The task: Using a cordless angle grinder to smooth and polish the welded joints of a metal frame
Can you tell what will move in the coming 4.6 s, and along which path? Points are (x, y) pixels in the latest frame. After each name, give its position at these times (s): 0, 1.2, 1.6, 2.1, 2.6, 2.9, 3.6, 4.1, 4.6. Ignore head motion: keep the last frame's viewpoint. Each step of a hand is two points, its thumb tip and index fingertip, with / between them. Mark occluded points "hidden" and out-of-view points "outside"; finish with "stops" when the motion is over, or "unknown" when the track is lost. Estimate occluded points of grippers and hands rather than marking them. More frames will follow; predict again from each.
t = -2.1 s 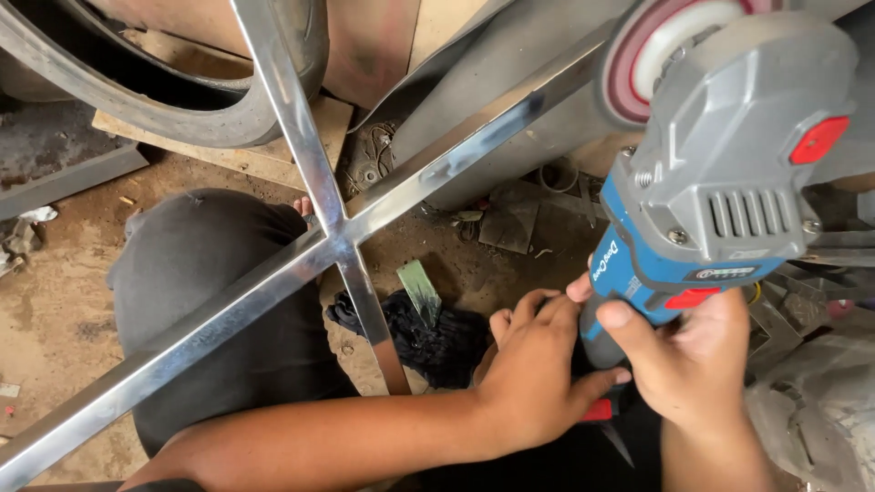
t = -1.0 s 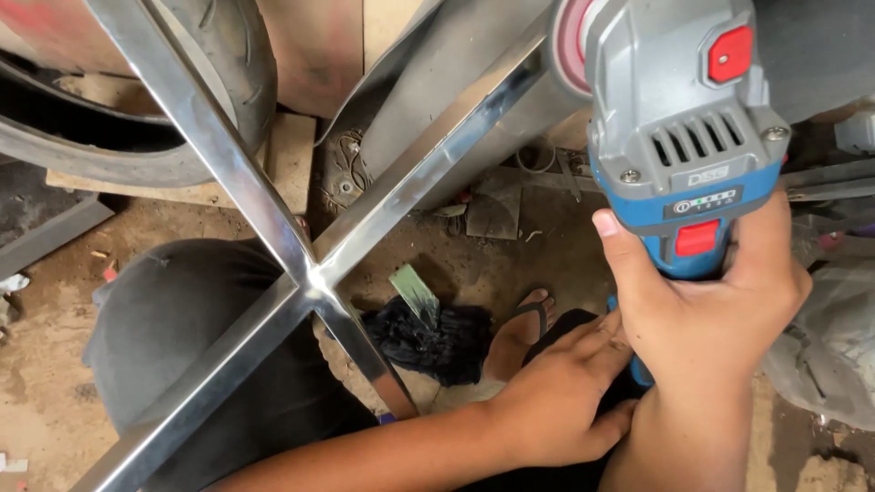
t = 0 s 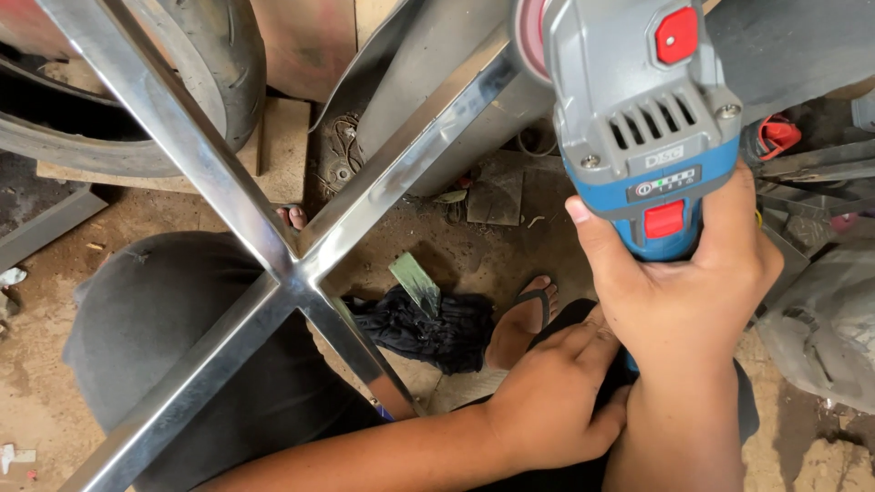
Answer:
blue and gray cordless angle grinder: (660, 160) (683, 132) (674, 137) (745, 99) (702, 145) (676, 152) (668, 165) (633, 194) (628, 201)
left hand: (628, 396)/(623, 319) (631, 393)/(623, 301) (624, 376)/(613, 296) (635, 408)/(628, 350) (602, 457)/(629, 373) stops
right hand: (581, 201)/(676, 156) (602, 184)/(693, 140) (594, 180)/(689, 136) (654, 135)/(764, 88) (616, 178)/(725, 123) (602, 186)/(707, 137) (596, 194)/(703, 135) (569, 214)/(682, 149) (563, 221)/(673, 162)

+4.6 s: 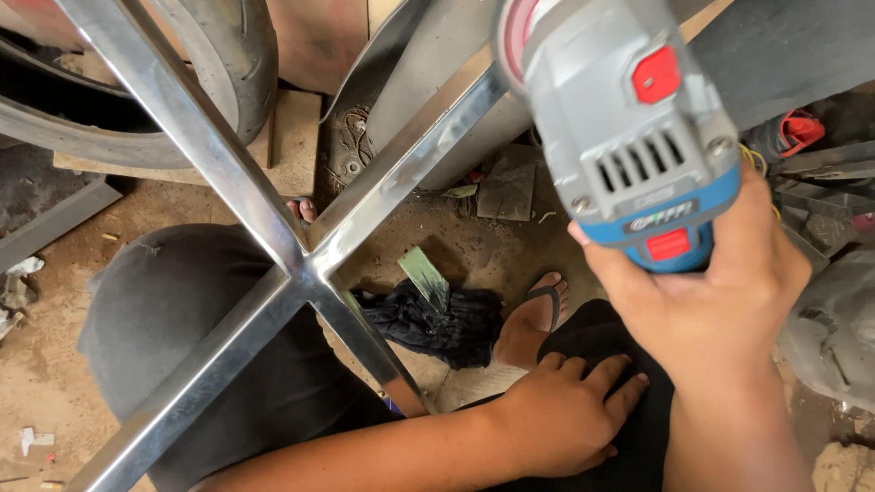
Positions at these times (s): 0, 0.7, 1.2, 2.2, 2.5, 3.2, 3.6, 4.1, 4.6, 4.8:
blue and gray cordless angle grinder: (652, 200) (586, 278) (602, 255) (569, 272) (583, 254) (575, 260) (566, 269) (686, 133) (644, 177) (674, 138)
left hand: (614, 453)/(643, 375) (613, 456)/(629, 396) (615, 456)/(633, 386) (609, 444)/(619, 402) (612, 448)/(623, 387) (609, 451)/(615, 397) (606, 450)/(618, 401) (611, 442)/(634, 364) stops
right hand: (582, 219)/(701, 159) (546, 272)/(637, 206) (545, 266)/(652, 204) (524, 282)/(616, 201) (539, 270)/(640, 186) (529, 276)/(634, 189) (524, 282)/(613, 190) (603, 189)/(718, 116) (574, 218)/(687, 139) (597, 195)/(702, 120)

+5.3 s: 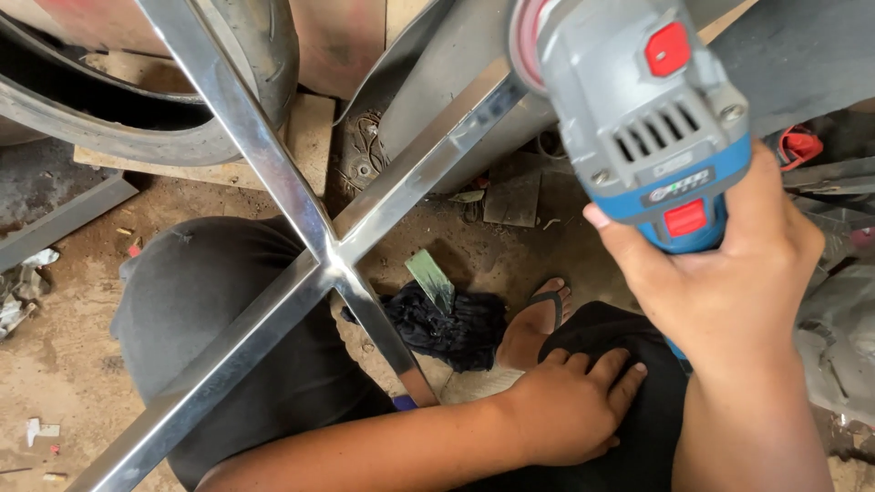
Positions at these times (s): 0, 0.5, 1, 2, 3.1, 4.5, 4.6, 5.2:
blue and gray cordless angle grinder: (669, 165) (624, 226) (658, 187) (626, 230) (575, 287) (700, 129) (705, 115) (725, 92)
left hand: (617, 442)/(642, 364) (618, 443)/(645, 367) (618, 443)/(646, 368) (617, 448)/(648, 374) (611, 441)/(625, 404) (612, 433)/(641, 366) stops
right hand: (599, 207)/(704, 142) (571, 240)/(680, 162) (591, 219)/(700, 152) (572, 254)/(686, 183) (534, 290)/(622, 217) (621, 186)/(723, 137) (625, 174)/(729, 147) (639, 150)/(750, 137)

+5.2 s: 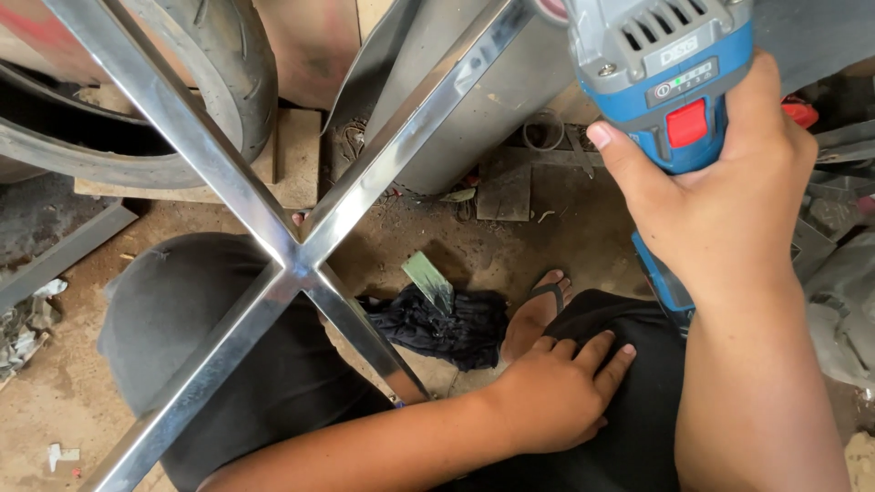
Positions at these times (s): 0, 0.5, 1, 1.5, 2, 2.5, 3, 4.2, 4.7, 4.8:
blue and gray cordless angle grinder: (673, 66) (679, 60) (684, 65) (648, 120) (640, 118) (708, 43) (738, 34) (684, 67) (664, 90) (685, 65)
right hand: (598, 132)/(703, 108) (600, 120)/(703, 92) (608, 129)/(710, 105) (586, 181)/(676, 134) (583, 184)/(668, 124) (630, 114)/(718, 94) (657, 98)/(748, 79) (618, 139)/(703, 102) (604, 157)/(687, 120) (618, 134)/(705, 109)

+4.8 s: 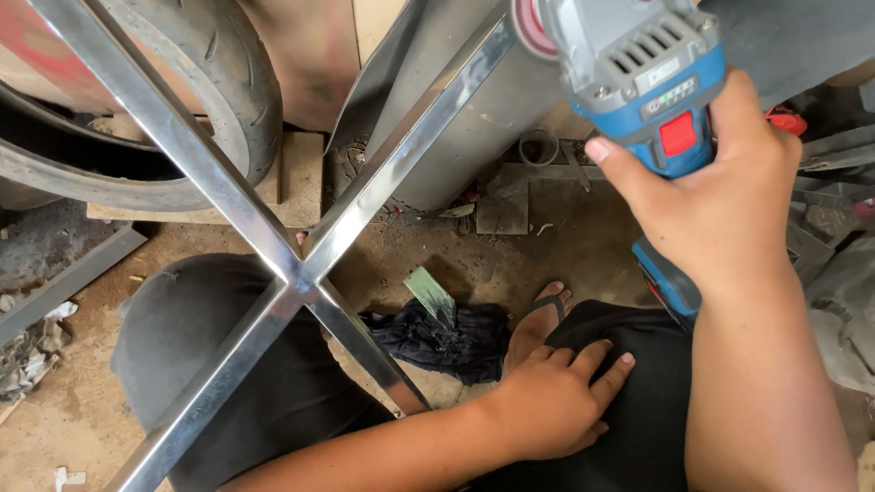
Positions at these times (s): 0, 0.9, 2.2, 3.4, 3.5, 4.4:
blue and gray cordless angle grinder: (656, 82) (593, 156) (649, 59) (696, 193) (676, 214) (620, 226)
left hand: (603, 427)/(630, 357) (605, 432)/(633, 361) (599, 427)/(624, 353) (660, 422)/(630, 298) (665, 436)/(627, 304) (607, 435)/(601, 327)
right hand: (599, 146)/(677, 121) (553, 217)/(623, 151) (587, 128)/(677, 104) (647, 263)/(681, 212) (632, 291)/(649, 232) (699, 308)/(538, 276)

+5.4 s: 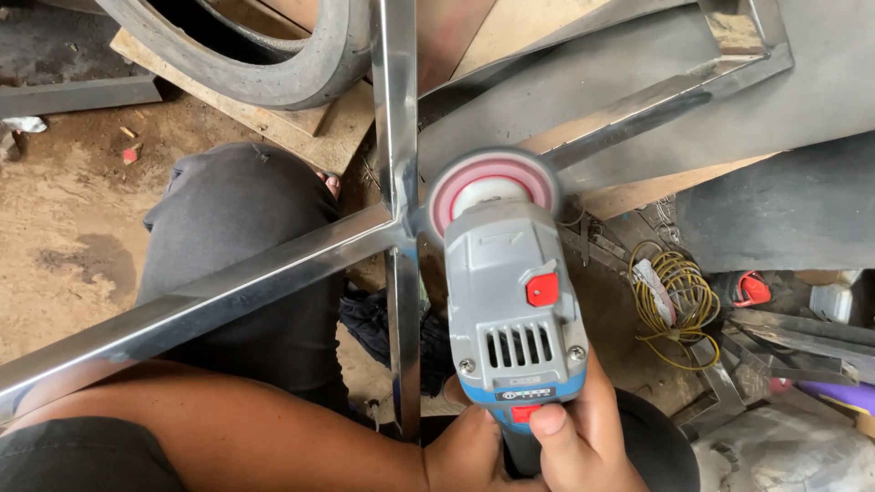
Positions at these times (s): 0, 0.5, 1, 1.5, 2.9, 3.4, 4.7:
blue and gray cordless angle grinder: (520, 369) (526, 353) (510, 367) (512, 366) (555, 333) (555, 331) (581, 334)
left hand: (534, 424)/(552, 372) (547, 428)/(559, 379) (559, 444)/(565, 394) (574, 460)/(576, 411) (568, 466)/(568, 435) (568, 470)/(573, 413) (593, 488)/(597, 406)
right hand: (550, 415)/(516, 329) (546, 403)/(522, 334) (536, 414)/(510, 335) (540, 412)/(510, 342) (574, 396)/(504, 390) (576, 388)/(504, 393) (622, 397)/(521, 359)

